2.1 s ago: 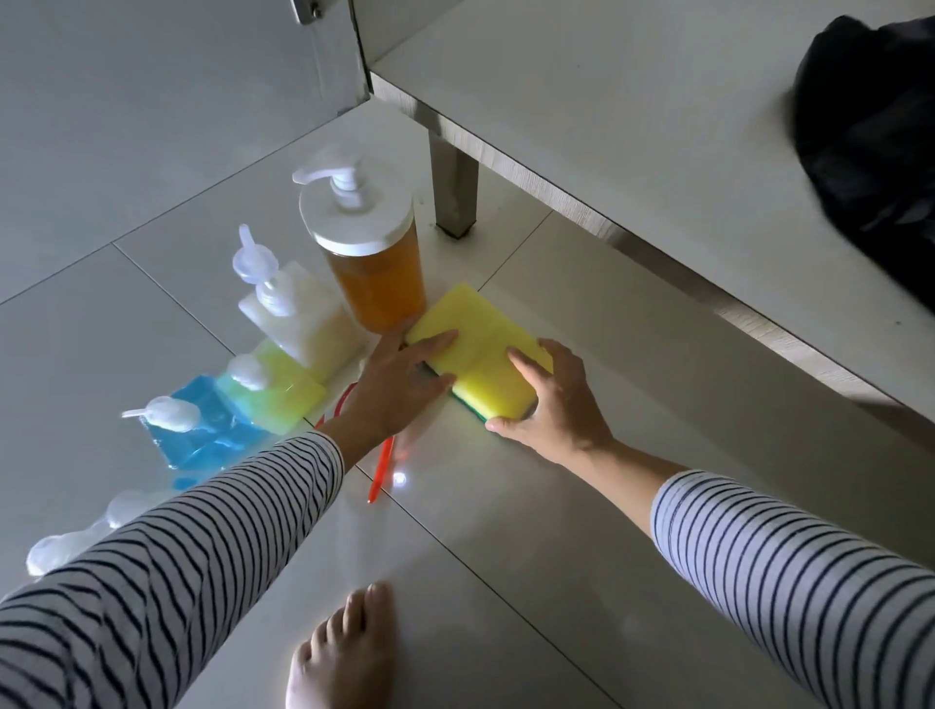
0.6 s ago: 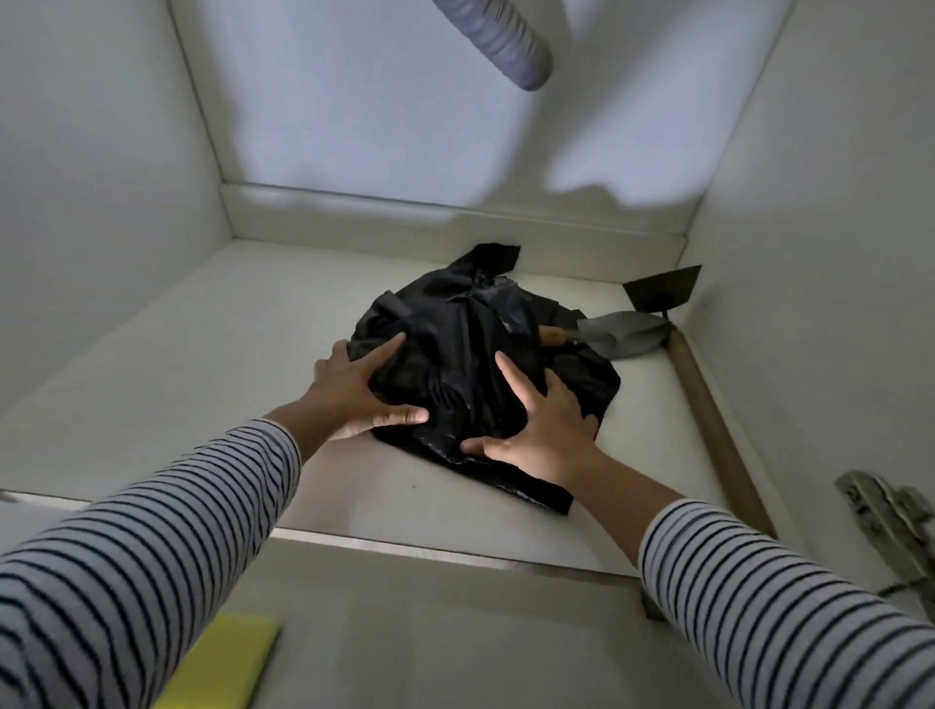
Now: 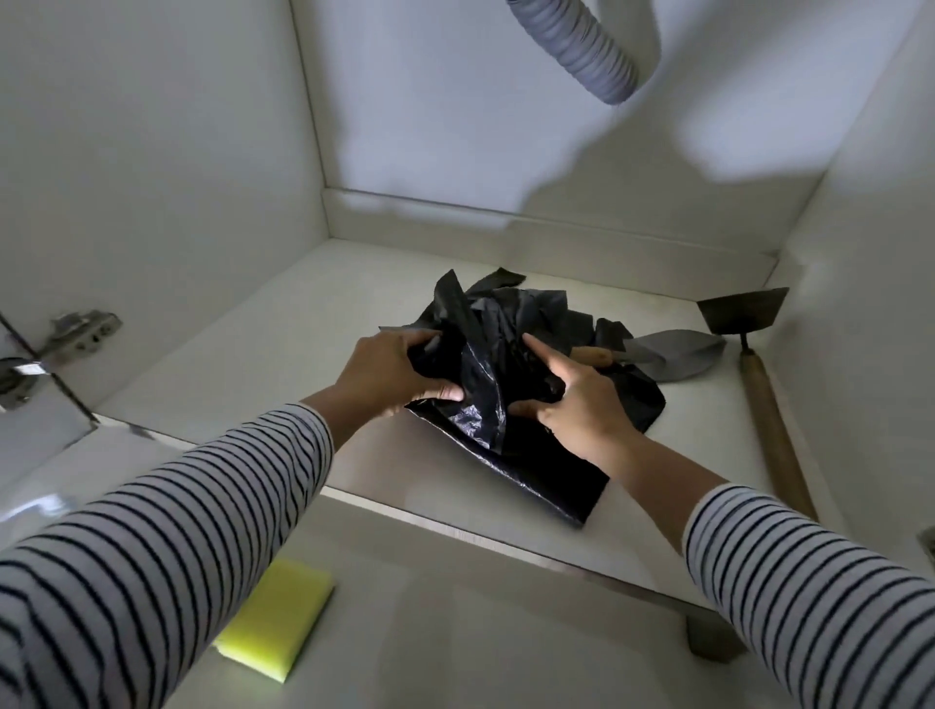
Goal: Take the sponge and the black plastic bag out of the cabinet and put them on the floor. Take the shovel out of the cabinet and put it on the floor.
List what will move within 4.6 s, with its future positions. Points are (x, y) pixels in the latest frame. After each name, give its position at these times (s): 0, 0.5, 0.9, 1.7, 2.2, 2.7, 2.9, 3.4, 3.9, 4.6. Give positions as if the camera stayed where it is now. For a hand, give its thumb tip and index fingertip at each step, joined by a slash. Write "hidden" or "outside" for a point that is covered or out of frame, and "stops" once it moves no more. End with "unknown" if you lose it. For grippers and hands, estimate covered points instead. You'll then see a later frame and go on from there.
black plastic bag: (504, 380) (451, 328) (408, 329) (503, 562) outside (400, 674) stops
wooden-handled trowel: (650, 354) (650, 354) (650, 354) (650, 354) (650, 354) (650, 354) (650, 354) (598, 361) (599, 368) (597, 619)
small wooden-handled hoe: (764, 402) (764, 402) (764, 402) (764, 402) (764, 402) (764, 402) (764, 402) (768, 441) (758, 435) outside
left hand: (464, 392)/(446, 332) (393, 298)/(365, 236) (248, 343)/(236, 261) outside/(226, 640) outside (389, 618)/(401, 488) (517, 445)/(502, 367) (562, 380)/(544, 322) (569, 383)/(567, 337) (565, 703)/(524, 605)
right hand: (517, 412)/(527, 335) (442, 319)/(463, 241) (321, 374)/(354, 274) outside outside (624, 700)/(668, 585) (720, 526)/(778, 457) (736, 491)/(789, 449) (750, 490)/(787, 456) outside

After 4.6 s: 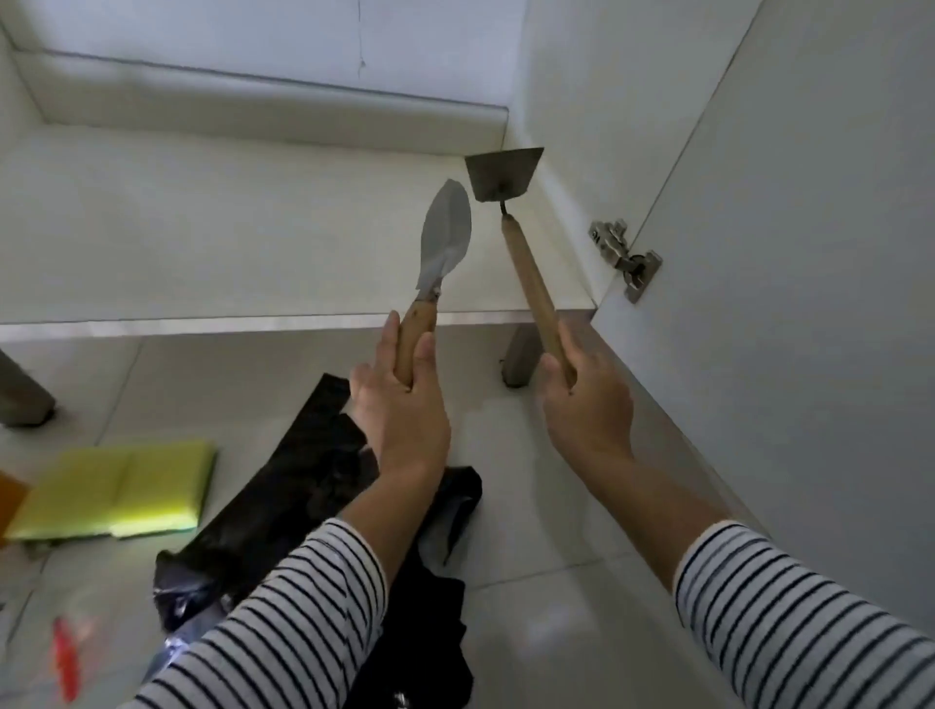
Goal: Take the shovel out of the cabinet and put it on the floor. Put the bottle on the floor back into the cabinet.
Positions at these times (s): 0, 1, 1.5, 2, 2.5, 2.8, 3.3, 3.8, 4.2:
wooden-handled trowel: (431, 285) (561, 620) (604, 604) (611, 602) (611, 623) (611, 623) hidden hidden hidden
small wooden-handled hoe: (526, 270) (640, 655) (673, 648) (685, 644) outside outside hidden hidden hidden
left hand: (424, 331)/(386, 308) (571, 676)/(515, 634) (620, 690)/(570, 634) (647, 690)/(589, 630) (575, 588)/(538, 546) (493, 504)/(458, 444) outside outside outside
right hand: (549, 348)/(566, 307) outside/(669, 681) outside/(688, 659) (683, 708)/(695, 654) (617, 587)/(625, 548) (538, 555)/(533, 488) (196, 439)/(161, 349) outside outside

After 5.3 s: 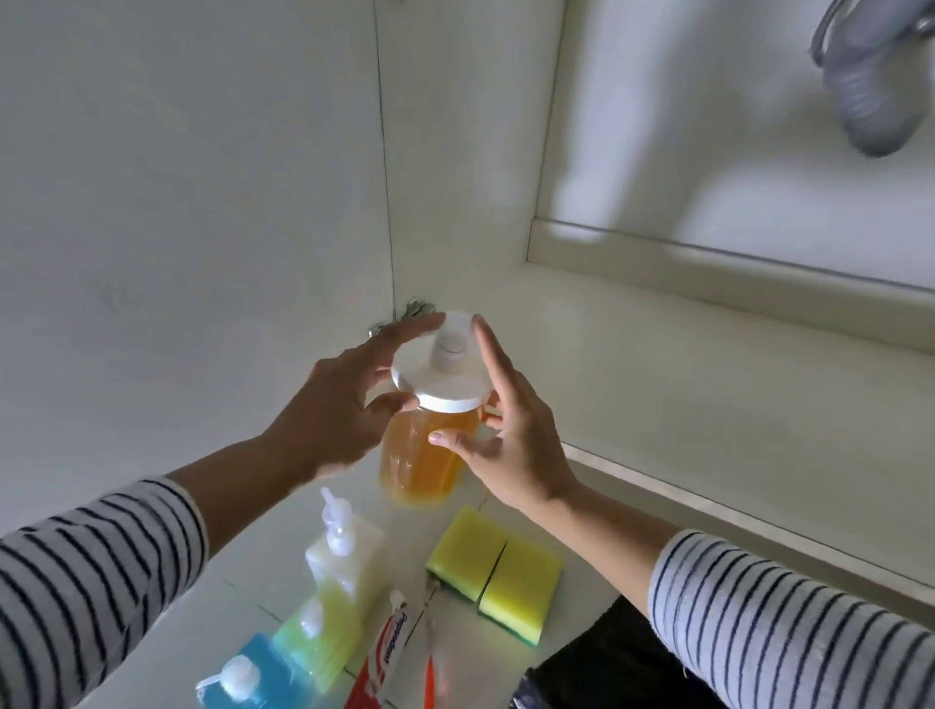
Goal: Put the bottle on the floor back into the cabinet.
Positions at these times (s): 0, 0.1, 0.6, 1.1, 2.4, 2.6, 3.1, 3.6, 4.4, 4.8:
large amber pump bottle: (432, 417) (463, 381) (567, 286) (552, 250) (554, 229) stops
white square pump bottle: (348, 556) (348, 556) (348, 556) (348, 556) (348, 556) (348, 556) (348, 556) (348, 556) (359, 541) (434, 495)
left hand: (416, 397)/(447, 314) (448, 352)/(478, 263) (563, 254)/(586, 181) (542, 217)/(555, 169) (528, 277)/(509, 256) (508, 293)/(487, 268) (363, 438)/(328, 397) (310, 593)/(316, 486) (324, 555)/(333, 479) (401, 492)/(410, 405)
right hand: (427, 434)/(479, 317) (462, 395)/(515, 269) (576, 285)/(623, 183) (553, 236)/(586, 168) (559, 275)/(573, 269) (547, 287)/(562, 282) (451, 443)/(456, 417) (366, 584)/(347, 496) (341, 582)/(346, 490) (428, 532)/(437, 420)

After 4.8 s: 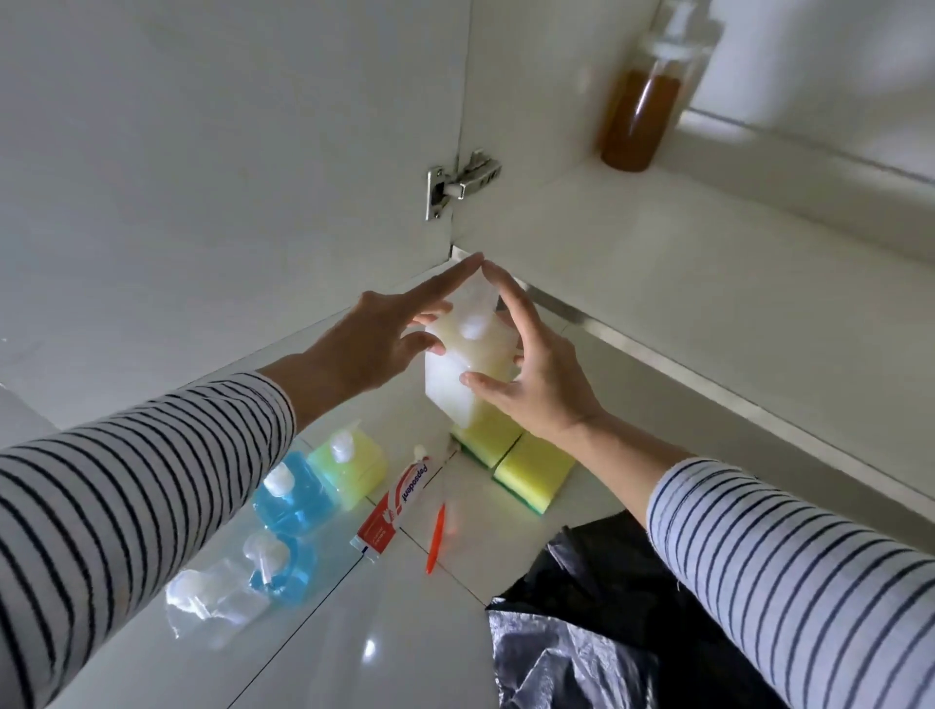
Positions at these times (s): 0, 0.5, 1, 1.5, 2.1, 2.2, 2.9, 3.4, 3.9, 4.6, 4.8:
white square pump bottle: (470, 358) (669, 232) (634, 168) (614, 139) stops
small yellow pump bottle: (349, 463) (349, 463) (349, 463) (349, 463) (349, 463) (349, 463) (349, 463) (349, 463) (349, 463) (375, 425) (431, 391)
blue square pump bottle: (292, 496) (292, 496) (292, 496) (292, 496) (292, 496) (292, 496) (292, 496) (292, 496) (292, 496) (308, 448) (351, 407)
left hand: (441, 340)/(464, 247) (671, 192)/(727, 78) (631, 123)/(666, 54) (605, 95)/(640, 33) (598, 157)/(579, 126) (590, 165)/(562, 137) (358, 375)/(325, 333) (254, 501)/(277, 434) (265, 531)/(289, 445) (309, 471)/(315, 392) (351, 429)/(355, 344)
right hand: (463, 380)/(490, 268) (695, 229)/(766, 88) (646, 148)/(685, 64) (627, 125)/(658, 39) (630, 173)/(649, 147) (626, 175)/(645, 160) (467, 364)/(467, 328) (366, 477)/(339, 423) (333, 488)/(322, 419) (363, 453)/(366, 377) (423, 426)/(425, 347)

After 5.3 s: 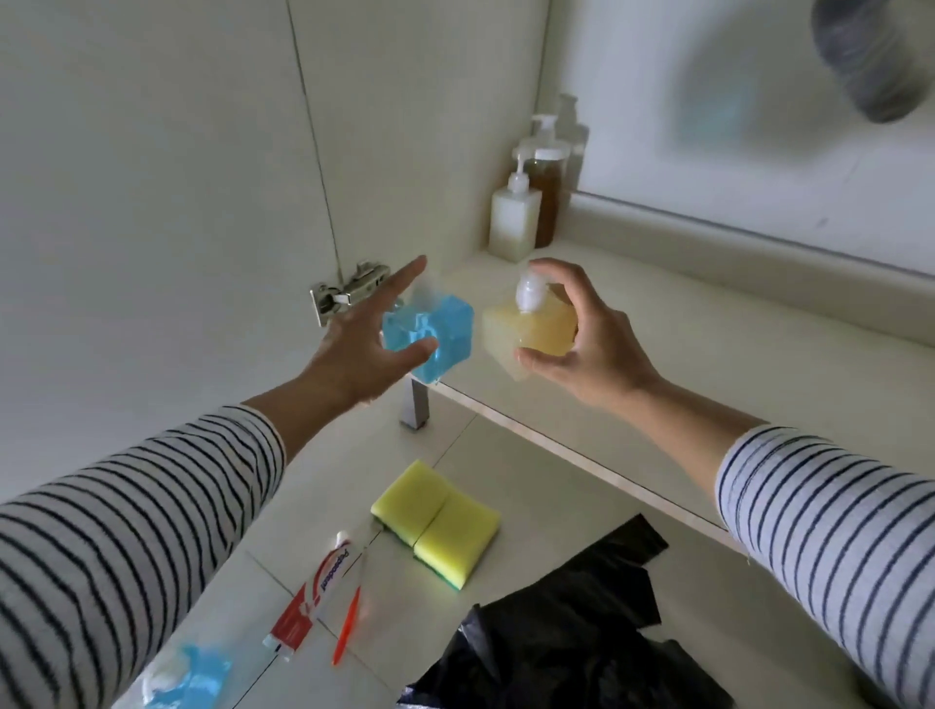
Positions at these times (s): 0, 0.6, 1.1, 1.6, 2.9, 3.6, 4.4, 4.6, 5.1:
small yellow pump bottle: (529, 329) (506, 273) (497, 253) (494, 241) stops
blue square pump bottle: (430, 335) (455, 286) (461, 264) (466, 260) stops
slim blue pump bottle: (190, 680) (190, 680) (190, 680) (190, 680) (190, 680) (190, 680) (231, 622) (296, 523) (473, 314)
clear pump bottle: outside outside outside outside outside outside (136, 690) (199, 583) (397, 302)
left hand: (439, 337)/(426, 252) (477, 288)/(448, 237) (467, 281)/(449, 223) (468, 280)/(452, 220) (246, 455)/(221, 410) outside/(58, 705) outside/(106, 629) (203, 608)/(169, 521) (414, 327)/(385, 251)
right hand: (518, 353)/(528, 272) (497, 282)/(506, 228) (494, 262)/(498, 210) (492, 248)/(493, 206) (347, 491)/(363, 444) outside/(132, 661) (195, 654)/(173, 567) (265, 552)/(243, 458) (457, 319)/(459, 241)

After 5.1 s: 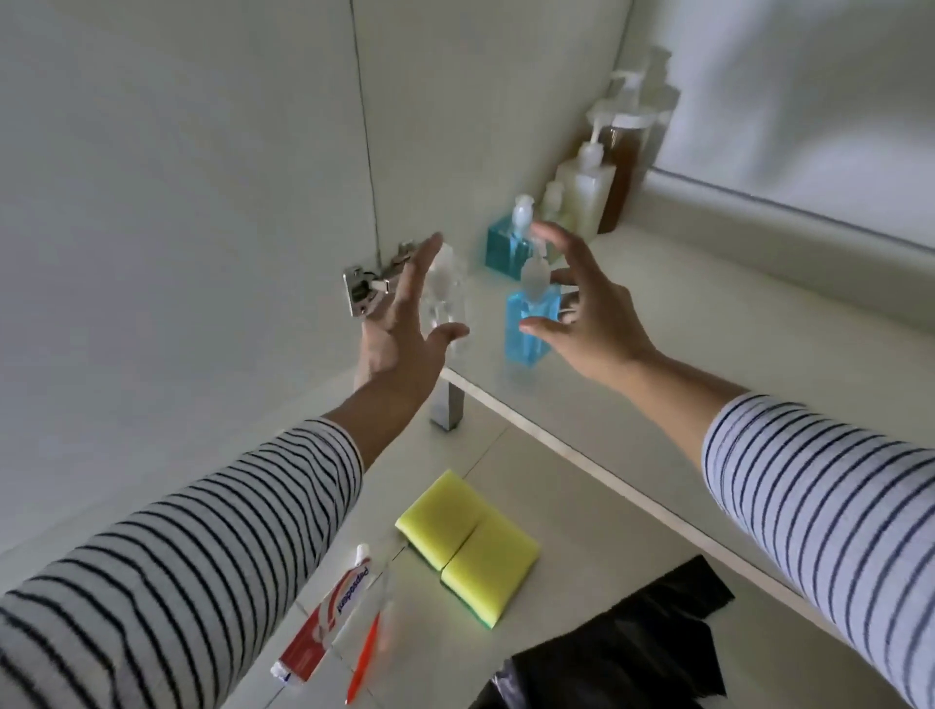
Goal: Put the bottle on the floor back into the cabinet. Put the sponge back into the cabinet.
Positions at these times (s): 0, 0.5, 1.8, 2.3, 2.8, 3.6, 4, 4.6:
pair of yellow sponges: (467, 545) (467, 545) (467, 545) (467, 545) (474, 541) (469, 554) (512, 471) (604, 295)
slim blue pump bottle: (532, 314) (512, 272) (499, 246) (499, 246) (499, 246) (499, 246) (499, 246) hidden
clear pump bottle: (444, 297) (477, 265) stops
left hand: (464, 329)/(437, 235) (486, 298)/(469, 214) (489, 309)/(458, 239) (441, 453)/(426, 379) (435, 575)/(457, 479) (429, 592)/(464, 483) (470, 523)/(500, 419) (571, 314)/(585, 257)
right hand: (519, 324)/(531, 228) (495, 266)/(517, 202) (489, 306)/(507, 268) (484, 439)/(501, 381) (486, 611)/(509, 530) (479, 619)/(502, 532) (535, 575)/(570, 463) (613, 328)/(641, 278)

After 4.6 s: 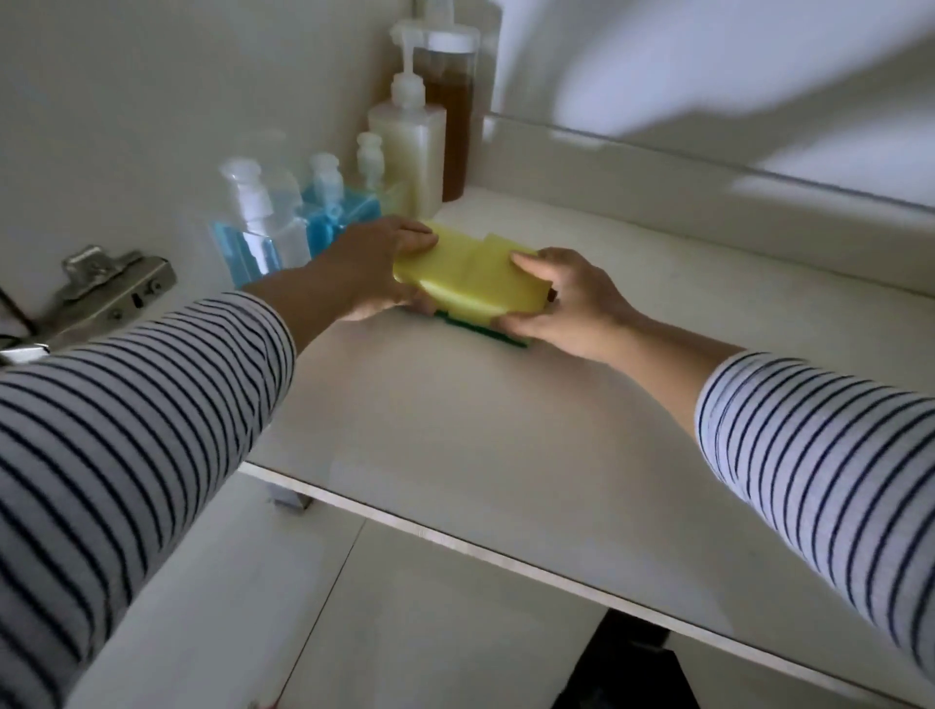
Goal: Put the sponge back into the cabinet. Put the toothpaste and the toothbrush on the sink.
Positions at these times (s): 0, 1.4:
pair of yellow sponges: (470, 278) (439, 305)
left hand: (434, 312)/(435, 229) outside
right hand: (492, 323)/(512, 247) outside

